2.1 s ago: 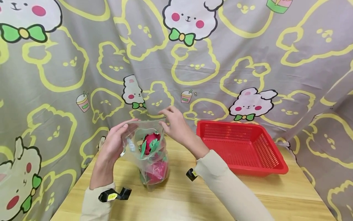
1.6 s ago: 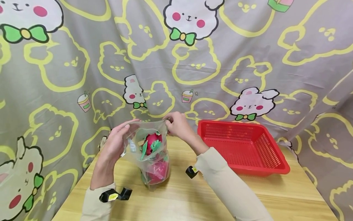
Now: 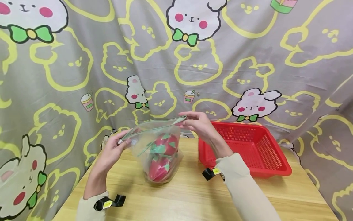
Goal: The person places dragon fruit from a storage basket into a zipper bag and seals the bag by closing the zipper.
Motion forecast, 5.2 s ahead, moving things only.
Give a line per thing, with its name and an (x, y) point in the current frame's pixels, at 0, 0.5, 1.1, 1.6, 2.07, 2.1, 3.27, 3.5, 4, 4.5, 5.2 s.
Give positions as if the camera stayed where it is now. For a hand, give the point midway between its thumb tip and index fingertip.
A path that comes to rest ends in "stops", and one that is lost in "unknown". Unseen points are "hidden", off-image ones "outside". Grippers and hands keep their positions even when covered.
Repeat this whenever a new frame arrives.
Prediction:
clear zipper bag with dragon fruit: (159, 150) (163, 152) (163, 155) (164, 159) (165, 153) (165, 152) (168, 145) (167, 149) (167, 158) (167, 169) (162, 175)
left hand: (133, 135) (134, 134) (136, 133) (138, 135) (143, 123) (143, 122) (145, 120) (144, 127) (148, 139) (152, 152) (155, 173)
right hand: (181, 119) (190, 125) (192, 129) (192, 134) (192, 123) (193, 122) (194, 124) (191, 132) (187, 146) (186, 163) (177, 185)

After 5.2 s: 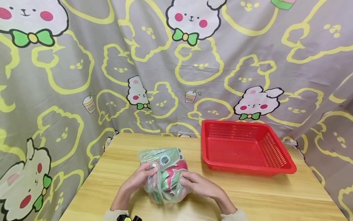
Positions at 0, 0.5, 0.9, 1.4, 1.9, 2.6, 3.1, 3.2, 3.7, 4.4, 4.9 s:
clear zipper bag with dragon fruit: (165, 175) (169, 169) (172, 160) (176, 152) (177, 147) (175, 151) (175, 149) (175, 149) (175, 153) stops
left hand: (158, 173) (160, 165) (164, 156) (167, 146) (162, 144) (149, 160) (146, 166) (146, 167) (143, 160) (148, 167) (149, 167)
right hand: (180, 185) (182, 183) (184, 173) (185, 165) (188, 162) (188, 171) (195, 176) (197, 175) (196, 183) (199, 188) (170, 191)

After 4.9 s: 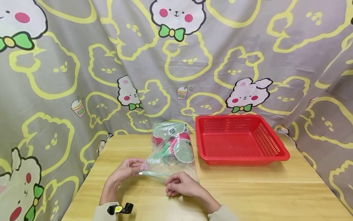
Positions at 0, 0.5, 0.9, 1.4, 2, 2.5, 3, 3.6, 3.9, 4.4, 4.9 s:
right hand: (166, 189) (152, 187) (150, 177) (150, 176) (145, 175) (144, 175) (143, 176) (143, 177) (143, 177) (144, 177) (147, 177)

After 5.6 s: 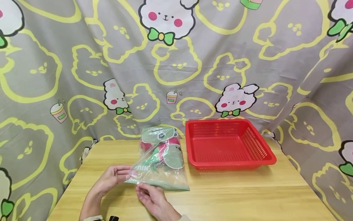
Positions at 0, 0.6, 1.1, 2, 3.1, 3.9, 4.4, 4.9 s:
right hand: (138, 186) (145, 187) (150, 187) (158, 187) (166, 187) (174, 186) (177, 186) (179, 186)

